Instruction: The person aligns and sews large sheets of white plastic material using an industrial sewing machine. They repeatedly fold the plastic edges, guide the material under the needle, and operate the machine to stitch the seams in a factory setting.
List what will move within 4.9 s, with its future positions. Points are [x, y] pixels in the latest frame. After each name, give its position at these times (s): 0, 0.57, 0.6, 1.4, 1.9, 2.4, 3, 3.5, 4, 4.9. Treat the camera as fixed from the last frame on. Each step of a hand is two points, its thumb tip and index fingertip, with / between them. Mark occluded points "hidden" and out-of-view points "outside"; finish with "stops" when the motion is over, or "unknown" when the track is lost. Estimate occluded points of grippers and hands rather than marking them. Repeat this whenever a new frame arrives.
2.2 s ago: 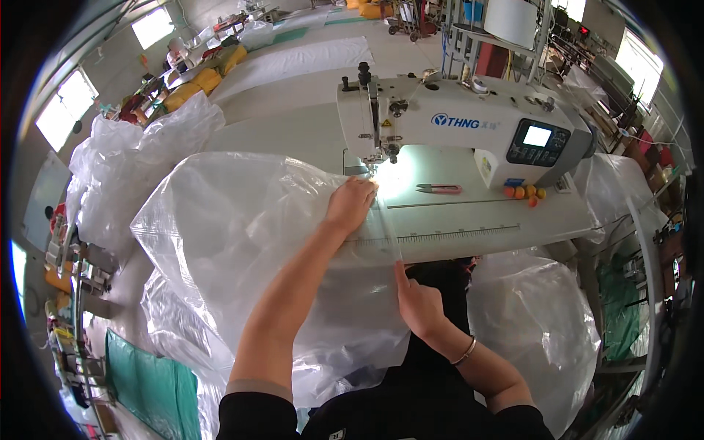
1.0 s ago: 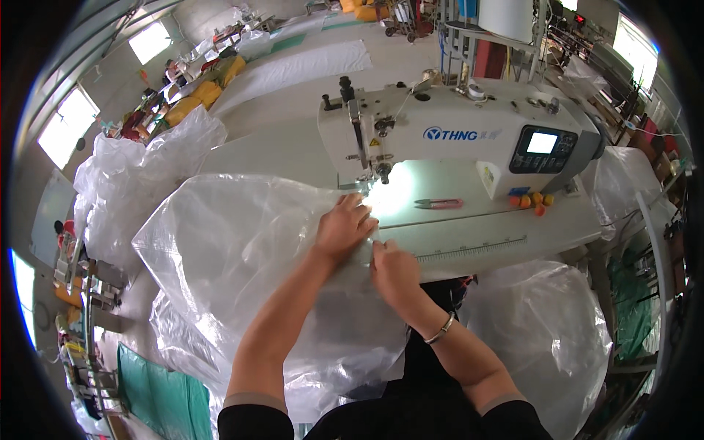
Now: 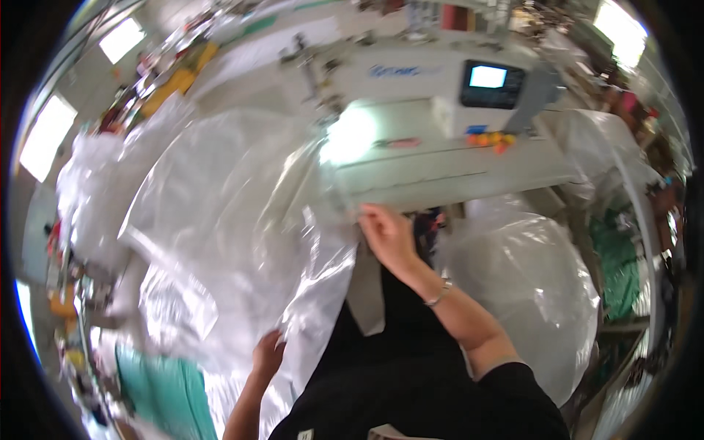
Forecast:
large translucent white plastic sheet: [242, 225] [240, 246] [241, 246] [233, 256] [238, 240] [237, 249] stops
left hand: [286, 343]/[283, 331] [299, 321]/[304, 308] [299, 323]/[305, 309] [340, 332]/[333, 334] [359, 336]/[352, 338] [367, 331]/[360, 329] stops
right hand: [363, 219]/[365, 206] [322, 292]/[321, 284] [321, 295]/[320, 289] [344, 339]/[348, 341] [346, 237]/[350, 237] [350, 155]/[354, 151] [357, 156]/[359, 154] stops

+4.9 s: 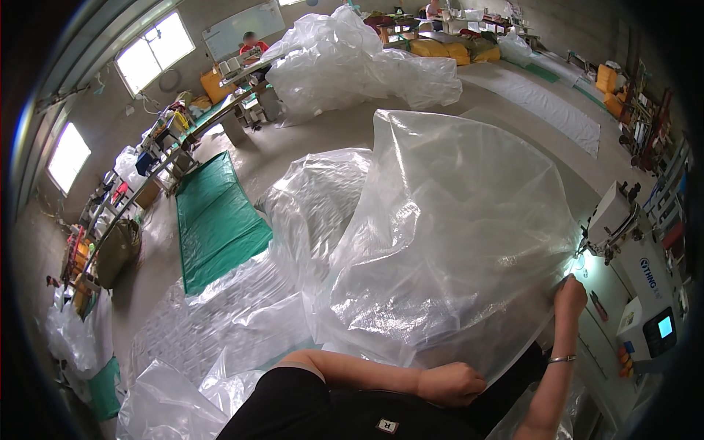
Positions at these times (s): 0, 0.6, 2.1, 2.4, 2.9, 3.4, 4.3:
large translucent white plastic sheet: [451, 242] [450, 242] [464, 243] [480, 238] [483, 227] [492, 229] [486, 215]
left hand: [472, 397]/[470, 391] [474, 400]/[468, 393] [469, 395]/[463, 389] [467, 385]/[461, 381] [492, 347]/[490, 346] [530, 324]/[539, 320] [557, 274]/[564, 270]
right hand: [567, 283]/[570, 280] [566, 282]/[569, 283] [549, 300]/[554, 295] [548, 300]/[560, 283] [550, 282]/[554, 281] [530, 317]/[537, 313] [551, 288]/[556, 283]

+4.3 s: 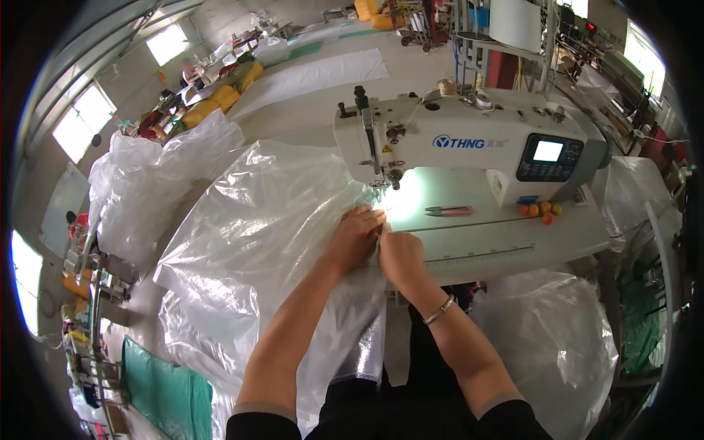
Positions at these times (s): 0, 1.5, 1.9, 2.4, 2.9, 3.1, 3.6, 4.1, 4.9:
large translucent white plastic sheet: [269, 253] [213, 240] [262, 222] [266, 252] [260, 274] [258, 277] [256, 280] [253, 266] [259, 249]
left hand: [379, 228]/[384, 218] [210, 301]/[185, 288] [227, 251]/[215, 247] [176, 242]/[147, 231] [364, 360]/[367, 353] [369, 362]/[369, 359] [367, 369]/[367, 363] [380, 371]/[381, 367] [395, 305]/[396, 300]
right hand: [387, 243]/[389, 233] [371, 374]/[355, 367] [313, 341]/[307, 333] [374, 375]/[372, 385] [369, 397]/[366, 396] [364, 403]/[364, 399] [384, 362]/[386, 358] [386, 265]/[392, 256] [383, 230]/[386, 230]

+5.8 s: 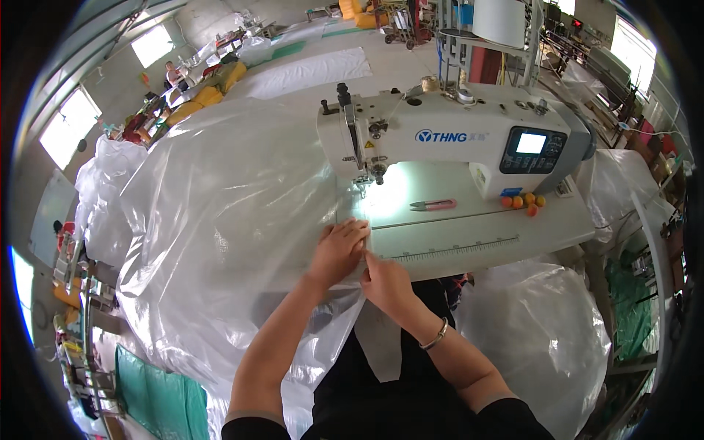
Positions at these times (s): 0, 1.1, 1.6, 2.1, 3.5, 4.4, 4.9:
large translucent white plastic sheet: [236, 242] [246, 248] [246, 255] [240, 254] [247, 247] [242, 236] [240, 236]
left hand: [359, 243]/[365, 231] [377, 288]/[373, 250] [387, 321]/[382, 285] [367, 257]/[372, 241] [358, 223]/[364, 213] [349, 215]/[352, 208] [352, 225]/[355, 208]
right hand: [368, 274]/[366, 251] [386, 329]/[396, 334] [375, 245]/[381, 238] [379, 263]/[380, 256] [369, 231]/[371, 224] [369, 225]/[373, 224] [370, 220]/[373, 221]

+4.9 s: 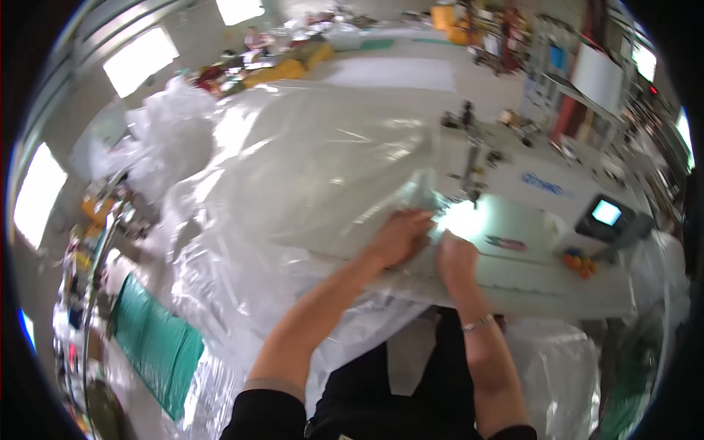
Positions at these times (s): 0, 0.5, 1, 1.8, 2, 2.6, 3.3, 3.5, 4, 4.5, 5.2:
large translucent white plastic sheet: [308, 214] [317, 219] [316, 219] [315, 217] [312, 218] [305, 251] [289, 249] [293, 245] [241, 181] [251, 242] [281, 245]
left hand: [425, 239]/[431, 222] [425, 240]/[431, 223] [425, 239]/[432, 222] [372, 153]/[380, 138] [291, 213]/[291, 194] [352, 324]/[353, 299] [312, 350]/[308, 326] [312, 317]/[302, 307] [193, 289]/[189, 280] [279, 336]/[276, 309] [248, 272]/[246, 258]
right hand: [443, 238]/[445, 240] [439, 242]/[444, 239] [440, 241]/[443, 238] [442, 238]/[444, 232] [443, 239]/[441, 228] [461, 239]/[468, 221] [396, 280]/[400, 269] [363, 336]/[361, 330] [334, 404]/[335, 403] [338, 345]/[307, 310] [409, 389]/[394, 384]

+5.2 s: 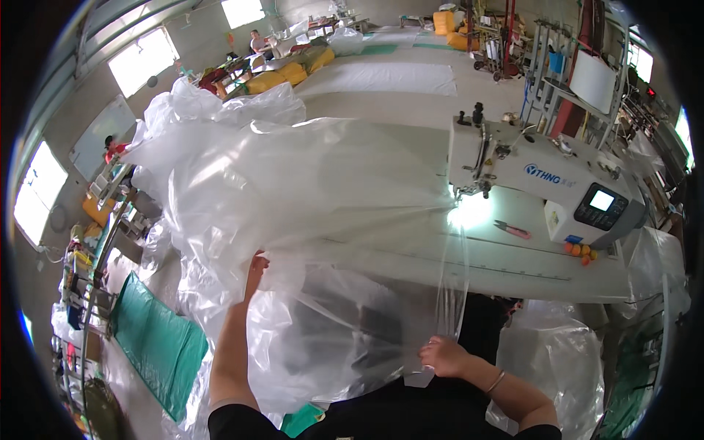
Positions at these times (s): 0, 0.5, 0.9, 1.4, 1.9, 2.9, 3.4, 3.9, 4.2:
large translucent white plastic sheet: [303, 236] [315, 234] [322, 249] [334, 268] [335, 270] [332, 253] [326, 246] [325, 249] [325, 256]
left hand: [265, 265]/[263, 251] [314, 223]/[314, 218] [416, 369]/[419, 354] [407, 370]/[420, 351] [404, 381]/[415, 362] [451, 222]/[454, 217] [450, 222]/[459, 215] [447, 227]/[455, 218] [453, 225]/[460, 219]
right hand: [426, 376]/[411, 372] [380, 273]/[369, 238] [351, 329]/[348, 315] [427, 312]/[419, 310] [423, 319]/[406, 316] [471, 283]/[470, 284] [463, 219]/[467, 219] [459, 231]/[458, 223] [458, 243]/[460, 226]

